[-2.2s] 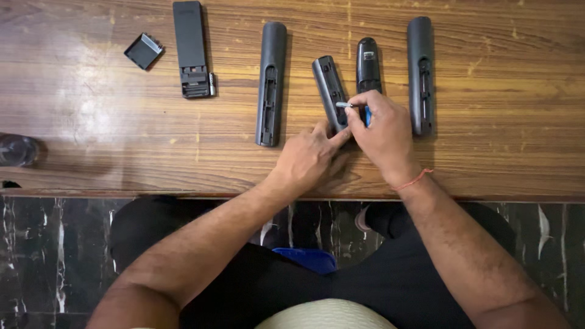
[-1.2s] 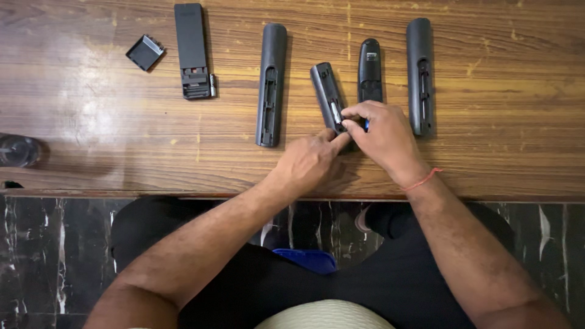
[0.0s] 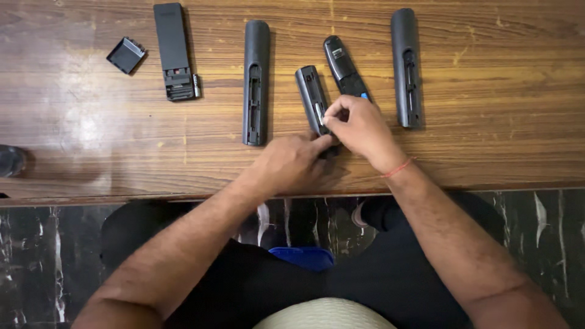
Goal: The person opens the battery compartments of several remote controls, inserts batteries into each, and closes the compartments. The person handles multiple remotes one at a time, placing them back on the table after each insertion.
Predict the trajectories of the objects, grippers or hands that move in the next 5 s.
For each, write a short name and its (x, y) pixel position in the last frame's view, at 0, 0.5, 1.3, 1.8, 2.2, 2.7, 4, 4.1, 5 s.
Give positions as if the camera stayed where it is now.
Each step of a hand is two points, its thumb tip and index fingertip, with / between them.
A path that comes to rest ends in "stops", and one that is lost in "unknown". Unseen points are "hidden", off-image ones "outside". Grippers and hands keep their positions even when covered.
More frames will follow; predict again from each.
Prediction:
short slim black remote: (317, 109) (315, 114) (315, 119) (308, 110) (303, 107) (306, 105) (323, 116) stops
silver battery: (320, 113) (319, 118) (318, 123) (311, 111) (305, 109) (309, 110) (326, 124) stops
black battery: hidden hidden (343, 106) (341, 134) (339, 155) (348, 121) (330, 99) (328, 98) (329, 92)
left hand: (332, 169)/(328, 143) (315, 127)/(299, 113) (322, 131)/(320, 117) (316, 117)/(309, 107) (311, 115)/(305, 99) (313, 118)/(304, 92) (328, 137)/(318, 107) (328, 137)/(318, 107) (329, 135)/(325, 102)
right hand: (326, 119)/(329, 117) (326, 121)/(329, 113) (346, 103)/(349, 79) (329, 92)/(328, 82) (346, 126)/(351, 122) (345, 123)/(350, 117) (325, 106)/(334, 96) (325, 110)/(331, 98) (342, 90)/(346, 78)

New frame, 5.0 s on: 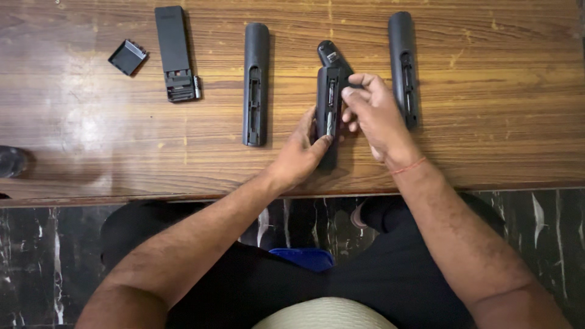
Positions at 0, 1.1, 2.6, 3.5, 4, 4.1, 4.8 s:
short slim black remote: (328, 116) (322, 108) (288, 94) stops
glossy curved black remote: (347, 78) (347, 78) (324, 100) (323, 91) (324, 90) stops
silver battery: (329, 124) (321, 113) (287, 97) stops
black battery: (332, 94) (324, 83) (292, 72) stops
left hand: (331, 137)/(327, 104) (326, 122)/(322, 95) (314, 114)/(331, 102) (318, 121)/(320, 95) (317, 117)/(320, 95) (318, 119)/(320, 96) (323, 125)/(318, 99)
right hand: (345, 92)/(348, 80) (330, 110)/(330, 91) (331, 119)/(331, 108) (330, 116)/(335, 93) (345, 111)/(346, 103) (341, 119)/(339, 112) (343, 132)/(342, 126)

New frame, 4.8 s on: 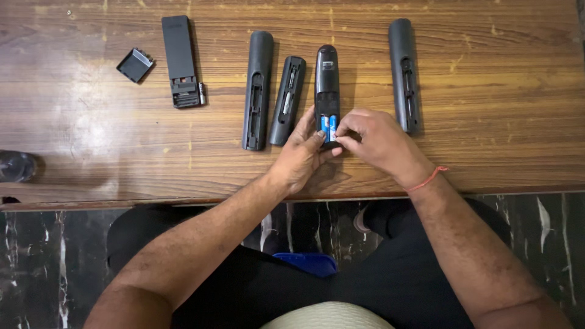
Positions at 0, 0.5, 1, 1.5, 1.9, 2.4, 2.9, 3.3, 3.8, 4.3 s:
blue battery: (324, 128) (326, 127) (326, 127) (333, 124) (335, 125) (338, 122) (350, 105) (368, 104) (357, 134) (357, 139)
left hand: (324, 131)/(319, 105) (324, 131)/(322, 106) (323, 130)/(324, 107) (324, 133)/(324, 109) (329, 137)/(323, 110) (331, 138)/(330, 110) (330, 138)/(332, 111) (327, 135)/(327, 110) (329, 137)/(321, 108) (330, 141)/(323, 107)
right hand: (343, 138)/(342, 132) (338, 140)/(343, 134) (339, 139)/(342, 129) (334, 137)/(335, 130) (342, 141)/(343, 133) (348, 120)/(343, 112) (361, 103)/(357, 96) (379, 87)/(370, 91) (343, 118)/(346, 117) (342, 119)/(345, 117)

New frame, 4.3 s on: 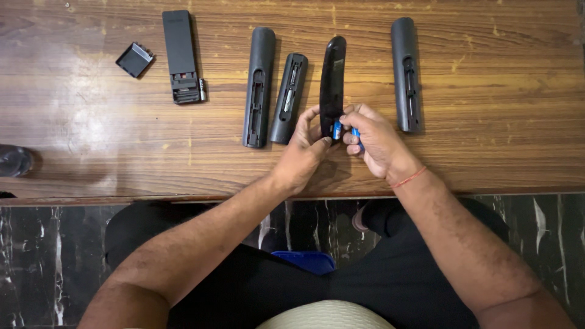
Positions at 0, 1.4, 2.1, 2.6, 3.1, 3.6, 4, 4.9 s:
blue battery: (357, 138) (367, 124) (356, 130) (353, 123) (349, 106) (350, 107) (348, 106) (360, 94)
blue battery: (337, 130) (344, 112) (331, 119) (326, 119) (321, 109) (320, 108) (317, 107) (307, 100)
left hand: (331, 139)/(324, 106) (326, 132)/(320, 107) (333, 137)/(325, 105) (327, 125)/(326, 108) (321, 118)/(321, 103) (323, 117)/(321, 99) (322, 113)/(318, 99) (313, 110)/(306, 92)
right hand: (343, 117)/(346, 116) (342, 116)/(344, 105) (330, 126)/(327, 118) (350, 123)/(351, 95) (342, 113)/(348, 92) (342, 112)/(351, 99) (344, 110)/(351, 99) (355, 95)/(365, 81)

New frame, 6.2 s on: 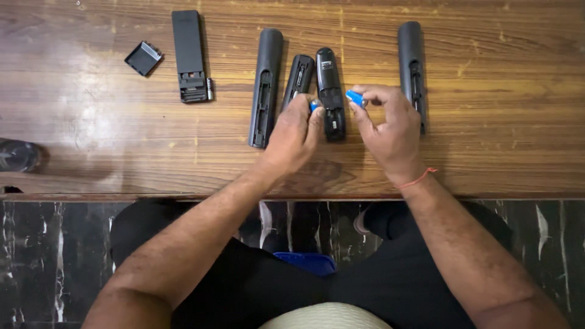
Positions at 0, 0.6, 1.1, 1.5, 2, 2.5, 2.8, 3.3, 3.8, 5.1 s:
blue battery: (356, 98) (343, 108) (337, 120) (333, 126) (332, 120) (331, 120) (332, 119) (331, 121) stops
blue battery: (314, 107) (316, 118) (325, 130) (324, 130) (324, 130) (323, 128) (327, 127) (351, 100) (360, 97) (362, 106)
left hand: (321, 110)/(316, 107) (325, 119)/(315, 107) (333, 142)/(323, 123) (333, 142)/(322, 127) (330, 143)/(326, 120) (333, 143)/(327, 120) (326, 134)/(327, 114) (336, 139)/(322, 102) (338, 143)/(331, 105) (334, 143)/(329, 109)
right hand: (351, 101)/(366, 93) (339, 113)/(347, 102) (338, 129)/(344, 120) (336, 142)/(336, 127) (334, 132)/(342, 124) (341, 119)/(347, 114) (324, 137)/(329, 122) (350, 107)/(361, 95) (356, 102)/(363, 93) (353, 105)/(358, 99)

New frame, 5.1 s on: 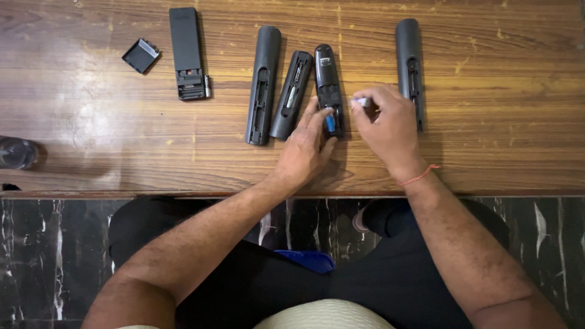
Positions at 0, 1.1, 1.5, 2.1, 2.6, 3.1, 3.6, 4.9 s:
short slim black remote: (292, 94) (292, 94) (292, 94) (292, 94) (296, 90) (317, 107) stops
glossy curved black remote: (329, 90) (335, 89) (334, 89) (335, 87) (361, 78) stops
silver battery: (292, 97) (292, 97) (292, 97) (292, 97) (305, 105) (317, 111) stops
black battery: (298, 73) (298, 73) (298, 73) (298, 73) (302, 68) (324, 89) (319, 92) (318, 81)
blue battery: (331, 122) (331, 122) (333, 123) (339, 116) (360, 106) (362, 105) hidden hidden
blue battery: (361, 102) (341, 116) (339, 120) (347, 114) (366, 104) stops
left hand: (334, 140)/(329, 106) (336, 141)/(331, 105) (332, 141)/(329, 107) (332, 139)/(325, 102) (312, 113)/(314, 90) (322, 132)/(300, 91) (330, 118)/(326, 102) (307, 100)/(321, 90)
right hand: (352, 102)/(357, 96) (338, 114)/(341, 103) (337, 115)/(341, 117) (330, 122)/(342, 96) (346, 104)/(361, 80) (330, 121)/(332, 96) (331, 113)/(332, 93) (325, 121)/(328, 113)

